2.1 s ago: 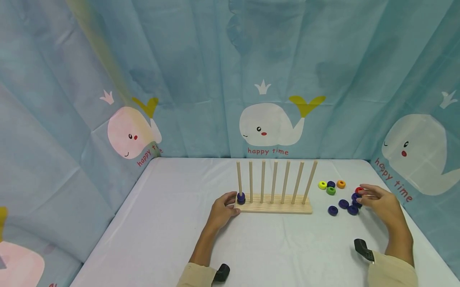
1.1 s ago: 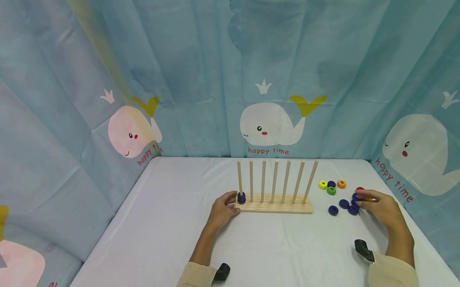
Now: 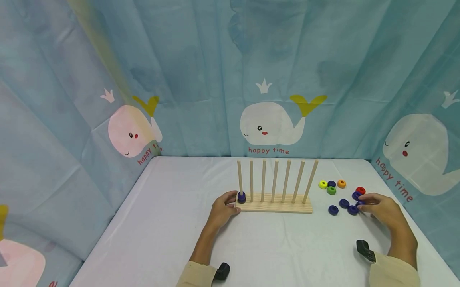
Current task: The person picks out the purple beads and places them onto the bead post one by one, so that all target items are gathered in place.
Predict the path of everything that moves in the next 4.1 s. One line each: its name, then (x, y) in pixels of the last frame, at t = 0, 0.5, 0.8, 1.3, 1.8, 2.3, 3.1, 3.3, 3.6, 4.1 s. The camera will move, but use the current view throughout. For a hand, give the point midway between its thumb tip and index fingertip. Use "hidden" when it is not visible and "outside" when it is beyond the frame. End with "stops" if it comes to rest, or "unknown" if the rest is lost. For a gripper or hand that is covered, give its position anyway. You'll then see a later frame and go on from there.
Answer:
purple bead: (360, 204) (361, 196) (355, 188) (348, 176) (345, 166) (338, 160) (319, 150) (313, 150) (301, 150) (283, 154)
right hand: (359, 205) (358, 195) (353, 188) (345, 176) (343, 166) (337, 160) (317, 151) (310, 152) (298, 151) (279, 156)

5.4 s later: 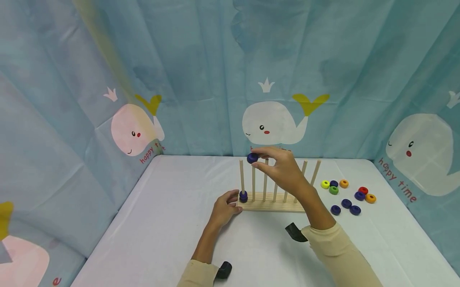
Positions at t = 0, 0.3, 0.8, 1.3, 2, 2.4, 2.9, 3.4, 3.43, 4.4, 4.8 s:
purple bead: (252, 158) (248, 158) (244, 158) (242, 157) (243, 191) stops
right hand: (248, 160) (243, 160) (239, 159) (237, 159) (249, 157) (266, 155) (288, 158) (309, 161) (310, 161) (339, 174) (344, 180)

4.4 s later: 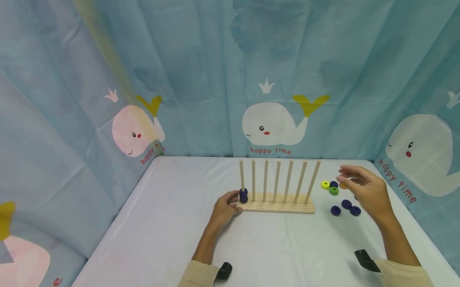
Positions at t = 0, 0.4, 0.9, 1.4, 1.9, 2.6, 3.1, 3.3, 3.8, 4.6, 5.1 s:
purple bead: (346, 204) (346, 204) (346, 204) (346, 204) (346, 204) (346, 204) (348, 199) (349, 195) (348, 183) (344, 172) (336, 166)
right hand: (338, 174) (344, 181) (345, 190) (345, 197) (345, 203) (344, 207) (346, 201) (347, 197) (345, 185) (343, 174) (335, 168)

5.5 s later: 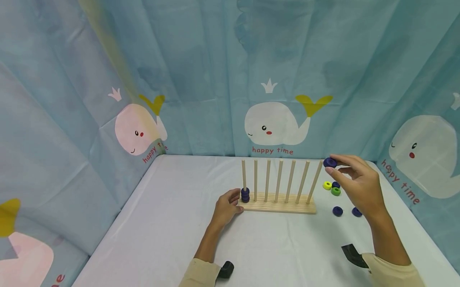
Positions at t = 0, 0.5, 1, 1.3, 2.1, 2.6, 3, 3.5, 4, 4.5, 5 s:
purple bead: (330, 163) (316, 159) (303, 158) (295, 157) (274, 159) (265, 159) (259, 159) (252, 159) (249, 158) (246, 157) (244, 169)
right hand: (327, 166) (313, 162) (300, 159) (291, 159) (269, 161) (259, 160) (254, 161) (248, 161) (244, 160) (241, 158) (240, 159)

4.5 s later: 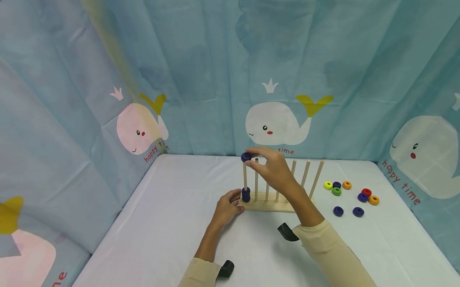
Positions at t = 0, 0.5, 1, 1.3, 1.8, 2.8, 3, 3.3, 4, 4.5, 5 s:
purple bead: (247, 157) (245, 168) (246, 187) stops
right hand: (242, 158) (241, 158) (249, 158) (258, 158) (276, 160) (306, 168) (311, 167) (322, 167) (343, 170) (351, 177) (352, 188)

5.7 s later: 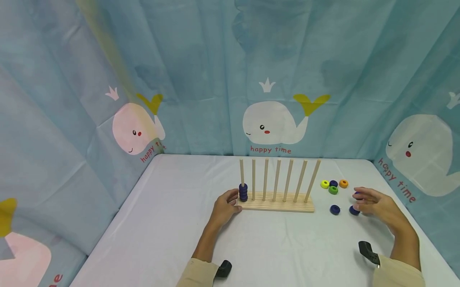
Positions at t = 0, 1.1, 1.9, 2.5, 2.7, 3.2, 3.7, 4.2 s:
purple bead: (354, 210) (351, 208) (350, 195) (345, 181) (342, 176) (337, 167) (337, 159) (326, 153)
right hand: (353, 199) (349, 207) (348, 196) (341, 180) (338, 176) (336, 167) (335, 159) (324, 155)

